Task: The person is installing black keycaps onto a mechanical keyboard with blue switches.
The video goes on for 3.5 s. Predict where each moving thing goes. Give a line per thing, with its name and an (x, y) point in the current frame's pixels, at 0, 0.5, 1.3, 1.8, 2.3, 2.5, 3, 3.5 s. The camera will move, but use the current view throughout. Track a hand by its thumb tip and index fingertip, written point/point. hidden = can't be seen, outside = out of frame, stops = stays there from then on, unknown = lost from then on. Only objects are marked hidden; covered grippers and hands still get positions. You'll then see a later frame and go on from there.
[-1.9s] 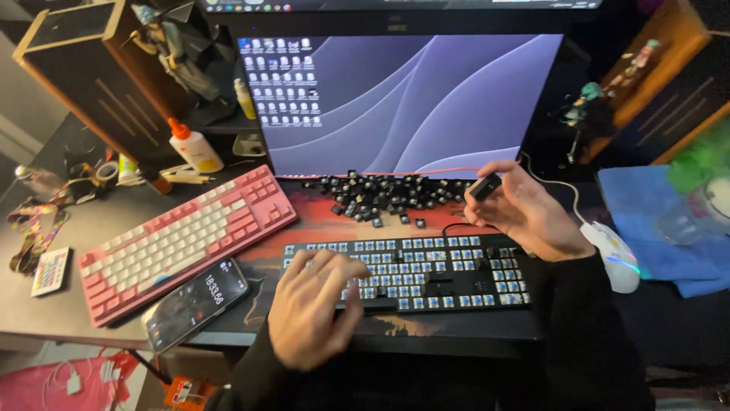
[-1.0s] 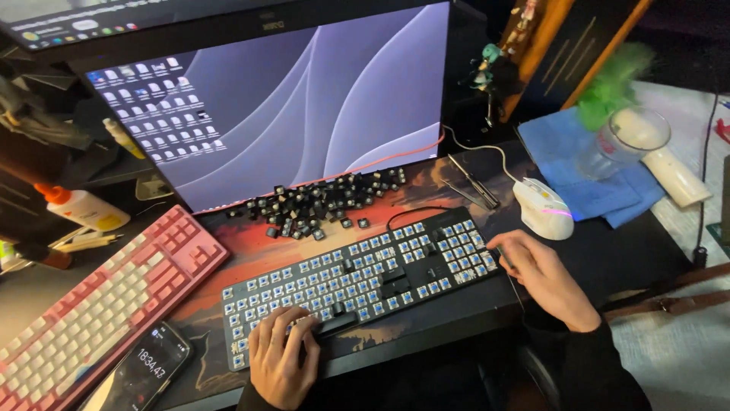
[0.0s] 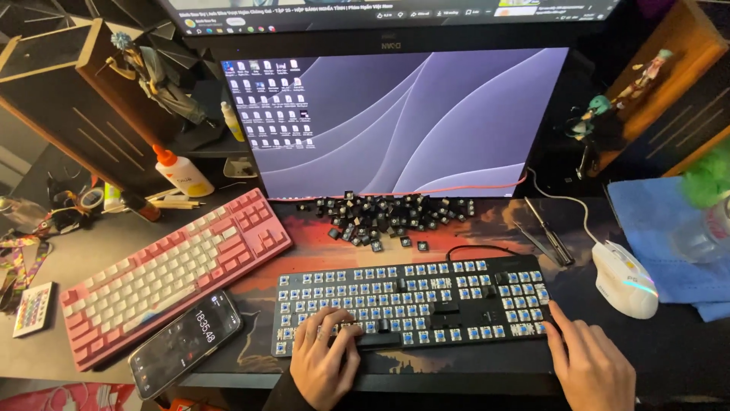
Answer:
right hand: (550, 326)/(552, 303) (551, 337)/(556, 305) (556, 339)/(556, 306) (552, 340)/(553, 304) (545, 342)/(554, 304) (538, 344)/(551, 305) stops

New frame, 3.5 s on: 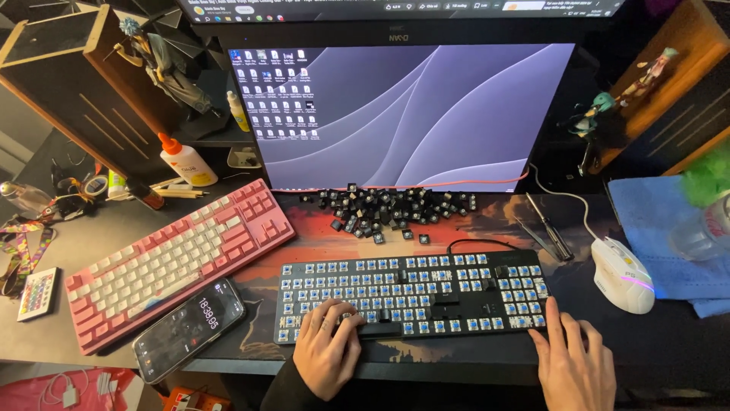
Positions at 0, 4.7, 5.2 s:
long black keycap: hidden (478, 197) (499, 213)
right hand: (533, 337)/(550, 301) (472, 202)/(481, 190) (510, 206)/(490, 200)

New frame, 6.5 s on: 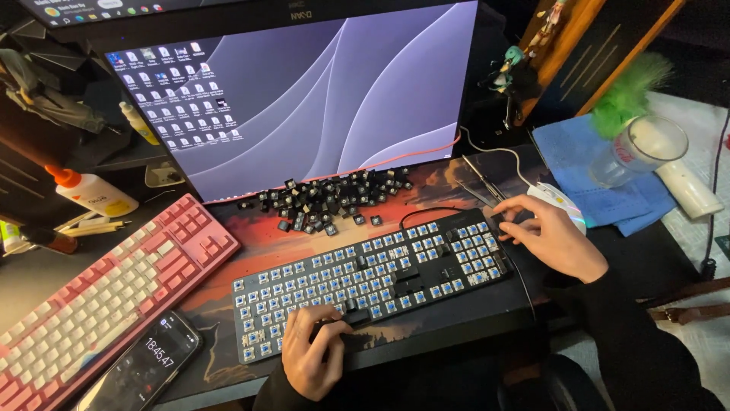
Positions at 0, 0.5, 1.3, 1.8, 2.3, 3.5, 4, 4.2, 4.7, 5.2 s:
long black keycap: (496, 226) (490, 240) (490, 241) (491, 242) hidden hidden hidden hidden hidden hidden
left hand: (335, 325)/(347, 329) (336, 326)/(346, 330) (336, 327)/(346, 334) (336, 327)/(345, 336) (337, 329)/(346, 337) (336, 324)/(344, 336) (341, 326)/(345, 334) (343, 323)/(345, 331) (350, 322)/(349, 328) (387, 327)/(355, 281)
right hand: (502, 228)/(493, 215) (495, 240)/(485, 232) (494, 238)/(489, 233) (494, 240)/(498, 236) (465, 193)/(467, 200) (473, 194)/(467, 196) (461, 216)/(468, 215) (464, 238)/(471, 247) (327, 210)/(326, 212) (301, 226)/(291, 220)

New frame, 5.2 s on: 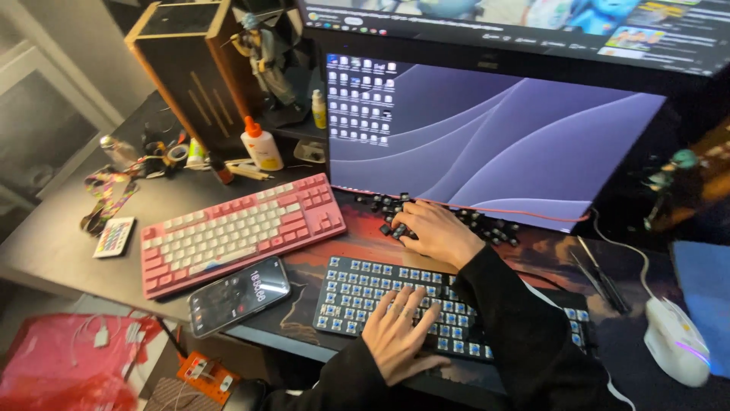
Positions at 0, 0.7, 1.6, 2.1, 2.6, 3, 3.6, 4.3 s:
white wired gaming mouse: (678, 341) (678, 341) (671, 343) (669, 344) (668, 350) (667, 351) (665, 350) (673, 341)
left hand: (451, 361)/(437, 305) (444, 350)/(427, 305) (420, 336)/(402, 321) (420, 337)/(405, 323) stops
right hand: (403, 237)/(395, 228) (456, 283)/(447, 256) unknown

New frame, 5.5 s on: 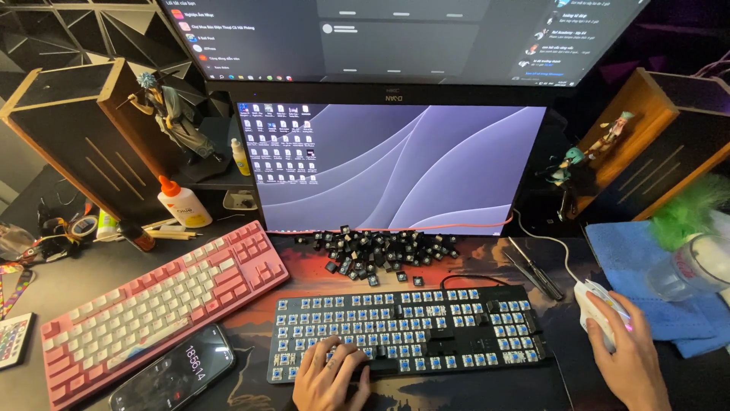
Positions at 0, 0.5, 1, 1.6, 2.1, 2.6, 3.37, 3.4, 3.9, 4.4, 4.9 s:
white wired gaming mouse: (600, 314) (599, 314) (601, 317) (603, 318) (607, 323) (607, 322) (608, 324) (608, 324) (609, 327) hidden hidden
left hand: (369, 366)/(364, 359) (368, 366)/(364, 362) (367, 365)/(364, 363) (367, 366)/(364, 361) (366, 366)/(364, 361) (366, 367)/(364, 362) (366, 366)/(364, 363) (366, 366)/(364, 363) (368, 366)/(365, 362) (134, 348)/(107, 340) (131, 350)/(114, 340)
right hand: (592, 325)/(586, 295) (592, 325)/(587, 296) (594, 328)/(591, 299) (594, 329)/(591, 296) (599, 334)/(596, 301) (597, 335)/(605, 303) (597, 335)/(602, 300) (598, 335)/(600, 300) (600, 336)/(594, 303) unknown

